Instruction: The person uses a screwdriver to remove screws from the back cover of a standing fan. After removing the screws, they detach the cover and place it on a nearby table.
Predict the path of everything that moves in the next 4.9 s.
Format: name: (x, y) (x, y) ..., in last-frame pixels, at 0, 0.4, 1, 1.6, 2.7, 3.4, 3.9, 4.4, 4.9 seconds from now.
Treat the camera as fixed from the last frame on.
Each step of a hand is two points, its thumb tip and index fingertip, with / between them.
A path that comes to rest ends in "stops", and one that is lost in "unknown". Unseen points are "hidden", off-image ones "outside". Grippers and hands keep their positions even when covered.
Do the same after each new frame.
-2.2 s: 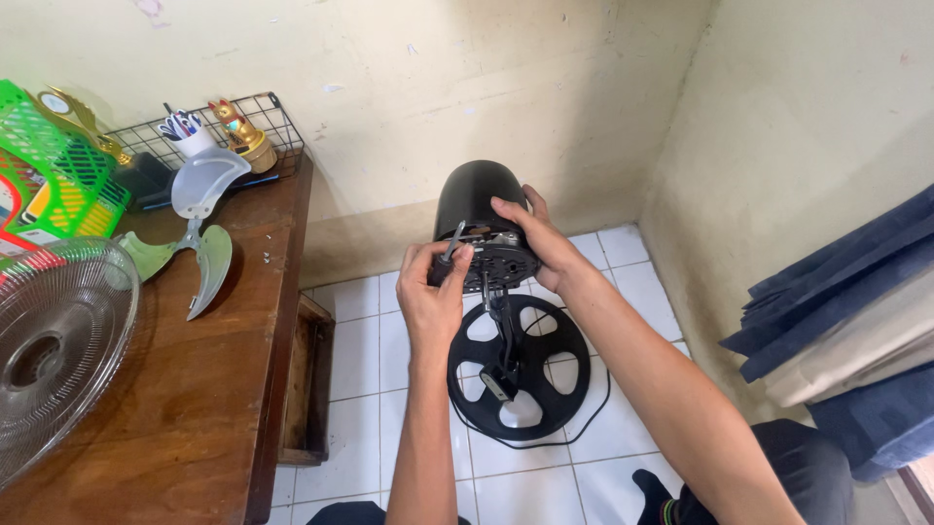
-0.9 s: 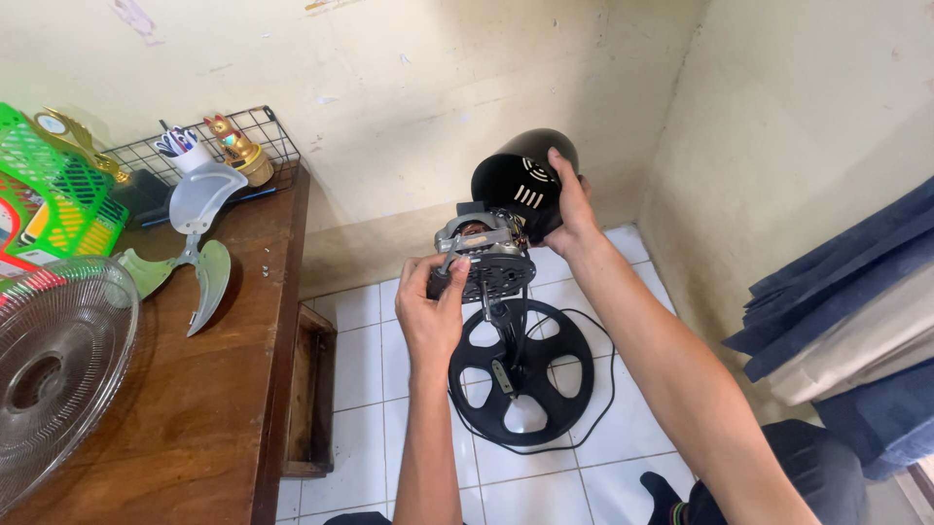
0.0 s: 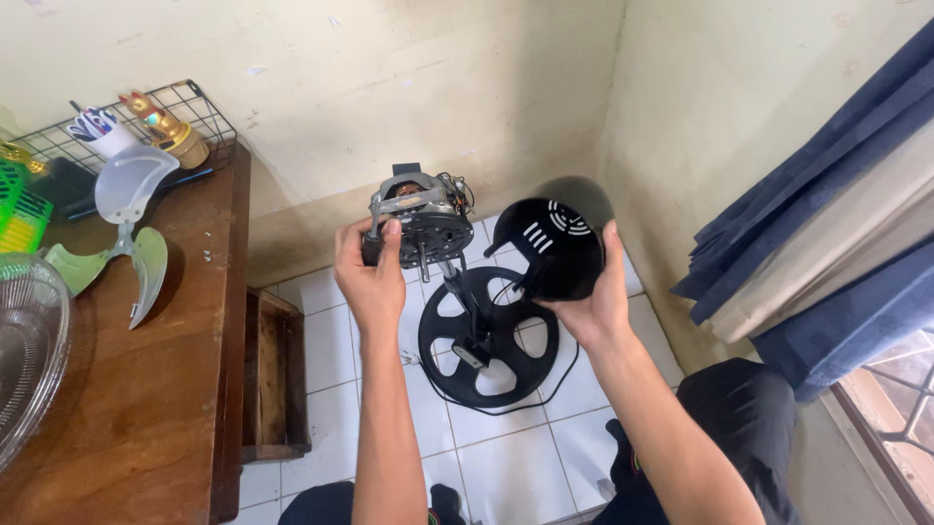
black plastic fan motor cover: (555, 242) (540, 319) (500, 364) (474, 360) (490, 372) (471, 373) (493, 394) (509, 390) (503, 372)
black-handled screwdriver: (372, 238) (427, 349) (441, 399) (401, 386) hidden hidden (434, 399) (442, 402) (447, 405)
left hand: (391, 223)/(383, 222) (442, 338)/(437, 320) (461, 393)/(463, 383) (422, 385)/(420, 373) (430, 404)/(461, 383) (429, 414)/(427, 380) (485, 442)/(446, 361) (497, 444)/(454, 364) (463, 400)/(452, 378)
right hand: (616, 223)/(555, 218) (605, 305)/(536, 293) (561, 365)/(500, 356) (528, 371)/(521, 335) (499, 422)/(489, 405) (524, 410)/(519, 385) (541, 444)/(545, 331) (524, 448)/(557, 345) (492, 429)/(564, 382)

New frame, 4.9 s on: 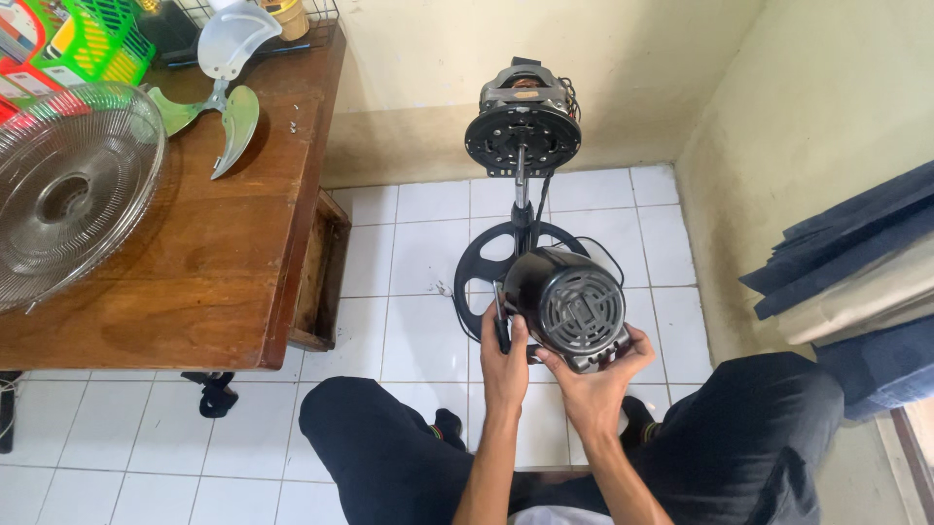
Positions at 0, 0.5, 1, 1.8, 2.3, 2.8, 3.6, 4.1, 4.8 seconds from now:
black plastic fan motor cover: (565, 303) (538, 300) (532, 296) (567, 291) (566, 292) (546, 289) (439, 257) (424, 236) (435, 236)
black-handled screwdriver: (501, 321) (489, 319) (482, 321) (488, 347) (464, 299) (479, 305) (367, 301) (225, 207) (249, 202)
left hand: (521, 317)/(508, 299) (525, 338)/(483, 294) (526, 343)/(475, 287) (521, 358)/(490, 306) (481, 301)/(481, 277) (501, 312)/(498, 290) (373, 311)/(371, 268) (232, 216)/(208, 195) (255, 207)/(222, 188)
right hand: (541, 352)/(624, 327) (526, 368)/(594, 331) (544, 368)/(595, 314) (609, 320)/(616, 291) (646, 293)/(587, 283) (620, 272)/(555, 276) (505, 245)/(477, 258) (473, 222)/(449, 236) (479, 225)/(461, 234)

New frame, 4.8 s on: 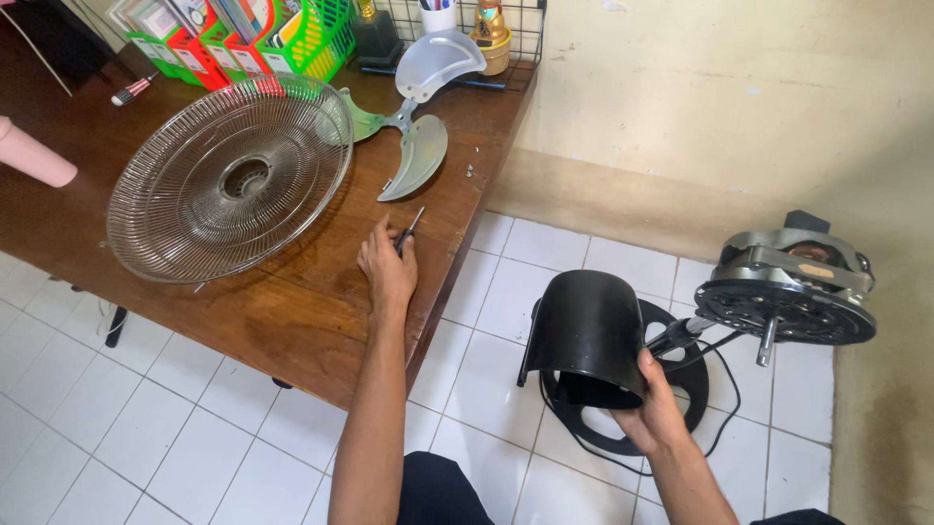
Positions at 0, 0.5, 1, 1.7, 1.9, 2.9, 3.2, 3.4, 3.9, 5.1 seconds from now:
black plastic fan motor cover: (587, 337) (607, 351) (635, 383) (706, 489) (716, 505) (603, 370) (566, 326) (535, 304) (455, 257) (367, 81)
left hand: (411, 242)/(388, 215) (417, 245)/(391, 219) (413, 233)/(368, 216) (617, 440)/(643, 406) (623, 448)/(662, 431) (572, 401)/(550, 325) (530, 373)/(506, 291) (496, 366)/(465, 275) (469, 369)/(387, 274) (284, 149)/(300, 67)
right hand: (649, 352)/(614, 342) (673, 372)/(634, 361) (698, 412)/(667, 385) outside/(767, 446) outside/(792, 462) (695, 407)/(728, 367) (661, 363)/(664, 325) (638, 331)/(646, 293) (439, 326)/(564, 258) (387, 135)/(471, 73)

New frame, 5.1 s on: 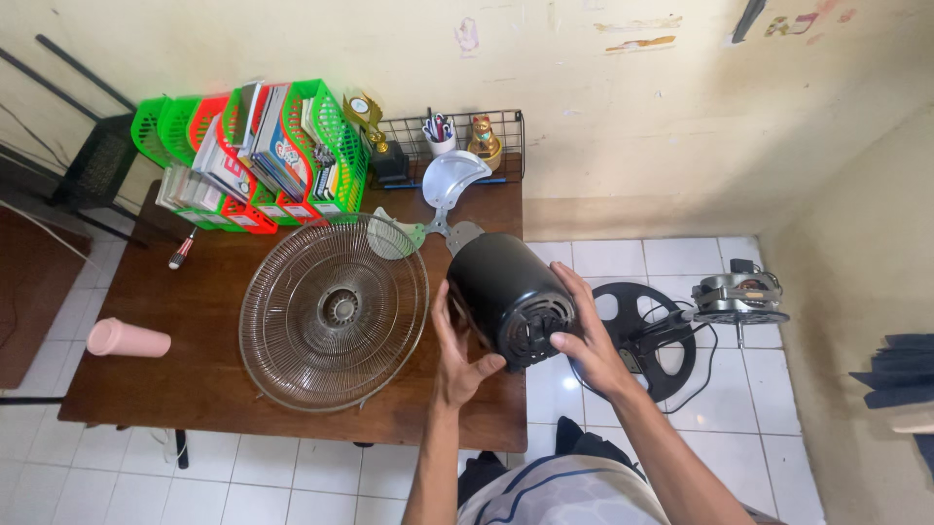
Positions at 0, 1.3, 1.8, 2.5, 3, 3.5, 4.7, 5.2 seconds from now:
black plastic fan motor cover: (511, 298) (483, 322) (474, 343) (510, 296) (512, 295) (519, 295) (485, 184) (481, 185)
left hand: (501, 361)/(444, 282) (454, 352)/(451, 324) (424, 349)/(435, 309) (455, 329)/(445, 293) (466, 312)/(505, 306) (496, 291)/(477, 276) (496, 271)/(481, 244) (491, 283)/(478, 251)
right hand: (555, 341)/(556, 268) (522, 358)/(535, 336) (478, 382)/(520, 326) (554, 319)/(552, 300) (556, 325)/(519, 311) (534, 363)/(523, 310) (483, 213)/(500, 156) (475, 213)/(494, 159)

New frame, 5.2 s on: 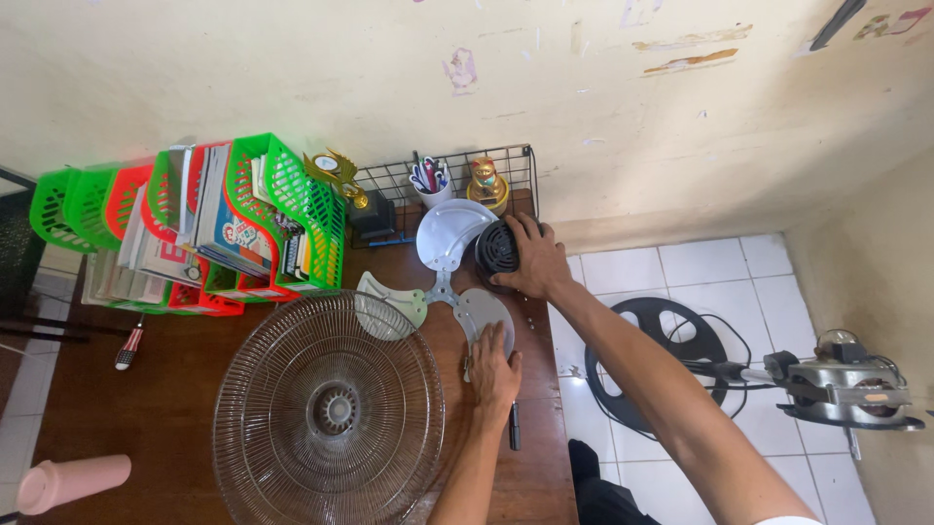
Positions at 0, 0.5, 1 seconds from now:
left hand: (518, 357)/(498, 322) (524, 365)/(501, 324) (514, 353)/(473, 312)
right hand: (495, 284)/(511, 216) (480, 277)/(504, 216) (526, 319)/(549, 261)

